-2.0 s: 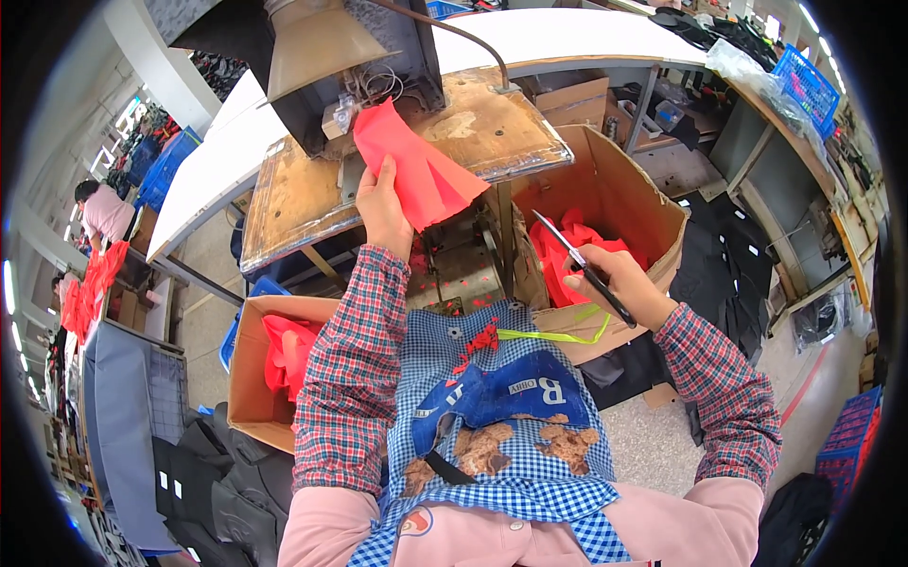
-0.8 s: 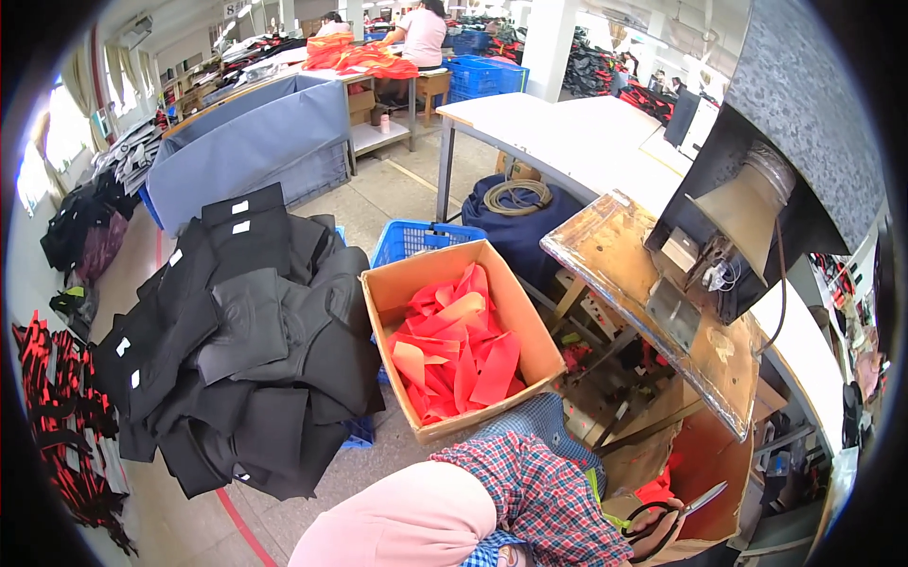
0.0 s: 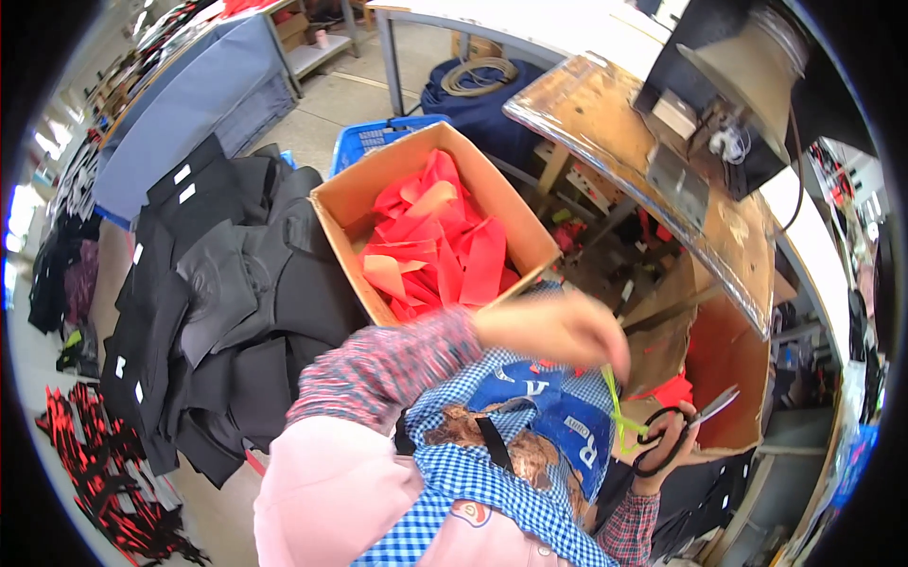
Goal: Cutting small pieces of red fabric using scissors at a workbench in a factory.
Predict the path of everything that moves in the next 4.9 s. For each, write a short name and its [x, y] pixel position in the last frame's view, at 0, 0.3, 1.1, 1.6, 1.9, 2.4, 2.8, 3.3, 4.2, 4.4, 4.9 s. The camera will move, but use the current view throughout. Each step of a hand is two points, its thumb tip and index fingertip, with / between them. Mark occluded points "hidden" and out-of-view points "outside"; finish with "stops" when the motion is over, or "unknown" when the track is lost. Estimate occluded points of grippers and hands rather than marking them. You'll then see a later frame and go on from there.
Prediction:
black-handled scissors: [687, 427] [661, 414] [633, 362] [623, 361] [631, 376] [633, 408] [630, 413] [625, 415] [664, 397] [707, 385] [697, 412]
red fabric piece: hidden [437, 199] [534, 323] [550, 383] [555, 381] [560, 383] [560, 385] [560, 388] [587, 371] [656, 331] [710, 239]
left hand: [593, 358]/[603, 362] [450, 218]/[444, 206] [547, 303]/[560, 297] [566, 365]/[564, 369] [566, 372]/[570, 368] [563, 374]/[570, 366] [563, 379]/[569, 370] [558, 378]/[561, 368] [584, 364]/[590, 354] [652, 319]/[653, 307] [713, 218]/[712, 210]
right hand: [676, 417]/[678, 404] [648, 412]/[669, 400] [604, 365]/[639, 338] [594, 378]/[611, 346] [606, 391]/[625, 363] [615, 429]/[630, 393] [614, 432]/[624, 398] [615, 431]/[622, 408] [653, 406]/[659, 394] [693, 388]/[690, 377] [687, 413]/[681, 407]

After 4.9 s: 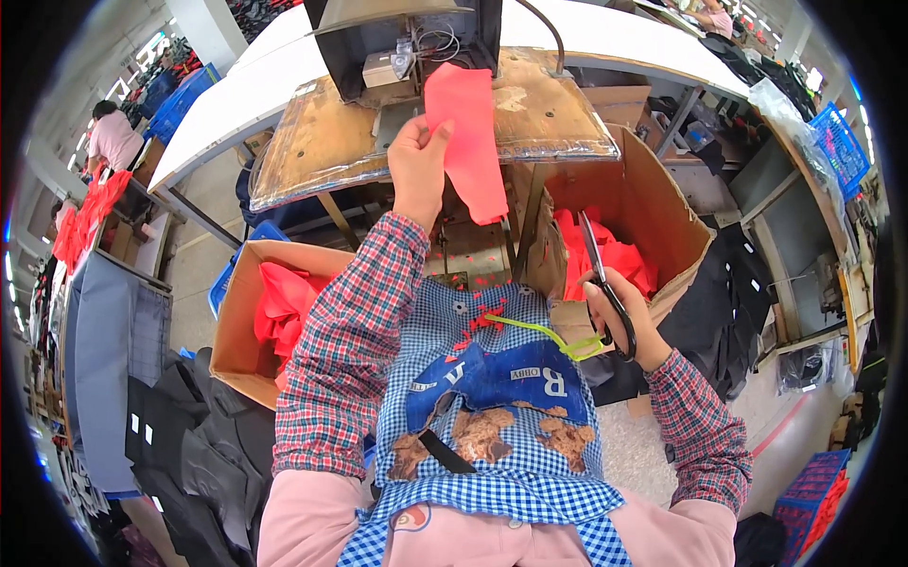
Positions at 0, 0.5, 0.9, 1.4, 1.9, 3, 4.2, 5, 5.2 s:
black-handled scissors: [600, 278] [598, 280] [596, 284] [592, 290] [587, 331] [515, 324] [524, 316] [533, 339] [537, 338]
red fabric piece: [468, 139] [456, 121] [453, 118] [460, 112] hidden hidden hidden hidden hidden
red fabric piece: hidden hidden hidden hidden hidden [345, 284] [456, 341] [475, 354] [477, 354]
left hand: [451, 122]/[450, 116] [433, 106]/[431, 102] [432, 100]/[430, 98] [442, 91]/[441, 88] [538, 229]/[545, 213] [340, 320]/[350, 296] [447, 350]/[444, 338] [446, 360]/[449, 344] [445, 358]/[452, 342]
right hand: [589, 288]/[582, 286] [587, 289]/[583, 286] [584, 292]/[582, 292] [578, 304]/[575, 300] [568, 344]/[564, 328] [501, 326]/[491, 323] [528, 341]/[525, 300] [537, 364]/[534, 333] [539, 360]/[540, 334]

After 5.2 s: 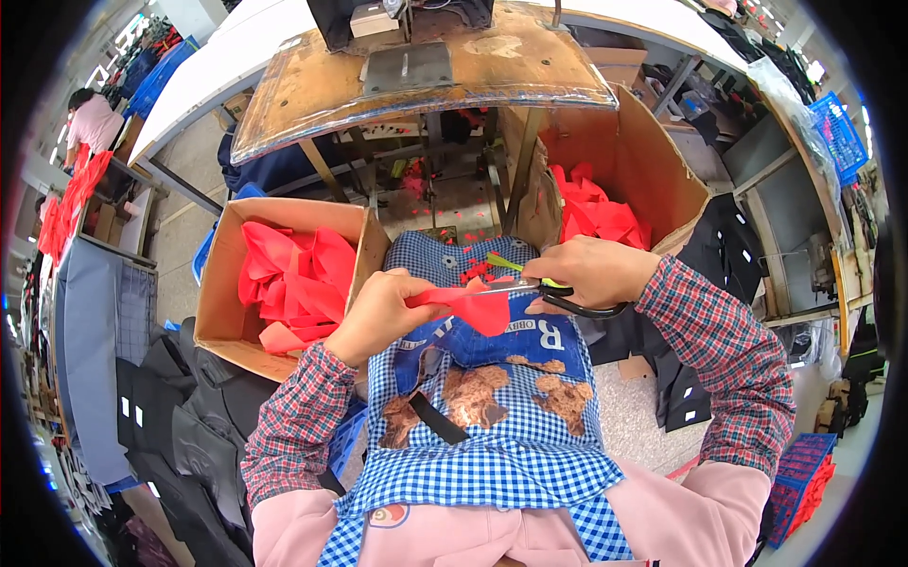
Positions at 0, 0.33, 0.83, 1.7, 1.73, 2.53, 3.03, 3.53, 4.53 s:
black-handled scissors: [533, 288] [538, 287] [549, 260] [618, 219] [618, 219] [612, 226] [589, 252] [567, 281] [502, 263]
red fabric piece: [470, 306] [474, 305] [464, 274] [463, 83] [463, 81] [442, 71] [510, 71] hidden hidden
left hand: [436, 311]/[442, 293] [442, 310]/[448, 294] [443, 291]/[439, 279] [450, 62]/[451, 66] [445, 59]/[446, 61] [421, 46]/[423, 45] [505, 42]/[506, 43] [391, 191]/[399, 183] [345, 259]/[346, 241]
right hand: [537, 311]/[537, 284] [540, 311]/[542, 285] [543, 287]/[543, 255] [600, 231]/[598, 222] [599, 233]/[598, 223] [595, 239]/[592, 225] [571, 272]/[573, 255] [546, 307]/[541, 286] [474, 296]/[482, 243]

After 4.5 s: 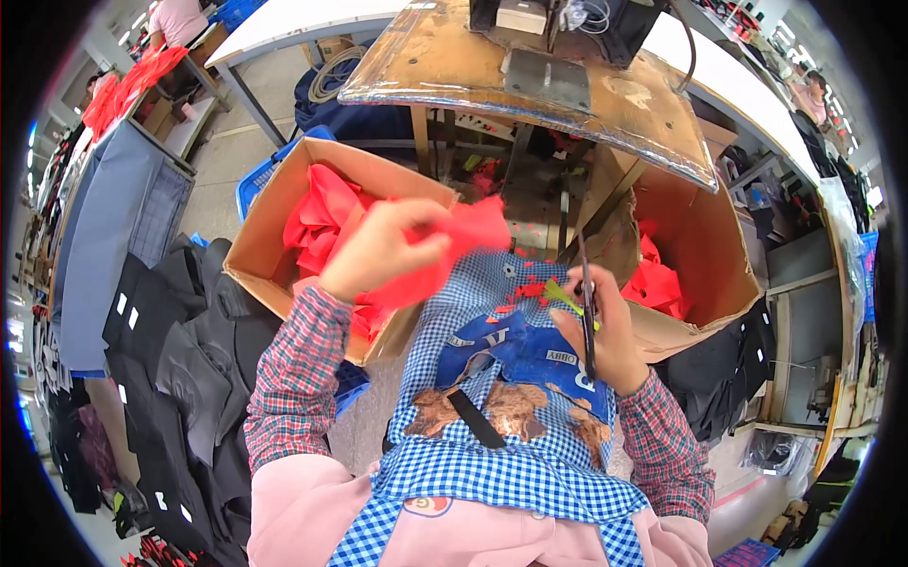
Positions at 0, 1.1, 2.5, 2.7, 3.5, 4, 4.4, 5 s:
black-handled scissors: [587, 298] [586, 322] [593, 327] [621, 295] [672, 294] [671, 294] [669, 295] [666, 300]
red fabric piece: [440, 252] [498, 337] [510, 340] [528, 313] [590, 105] [588, 99] [591, 93] [595, 101]
left hand: [442, 241]/[445, 223] [515, 334]/[512, 322] [526, 340]/[523, 332] [540, 304]/[538, 295] [577, 66]/[575, 66] [575, 59]/[573, 62] [580, 53]/[577, 54] [577, 61]/[578, 62]
right hand: [553, 319]/[575, 273] [586, 353]/[589, 310] [594, 351]/[598, 323] [609, 311]/[612, 290] [663, 296]/[651, 290] [661, 299]/[650, 292] stops

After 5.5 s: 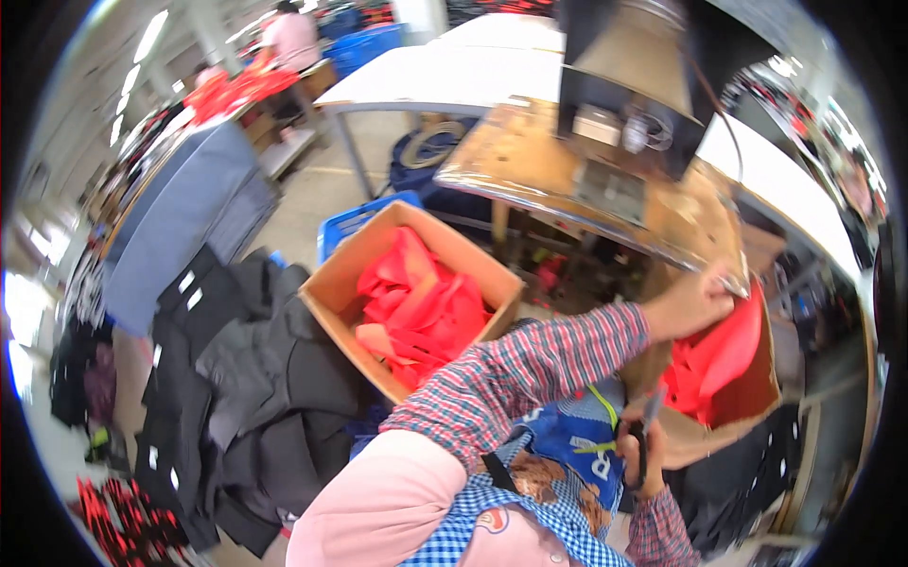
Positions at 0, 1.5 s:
black-handled scissors: [644, 430] [614, 413]
left hand: [733, 301]/[737, 279] [413, 278]/[415, 273]
right hand: [622, 438]/[624, 422] [592, 418]/[604, 398]

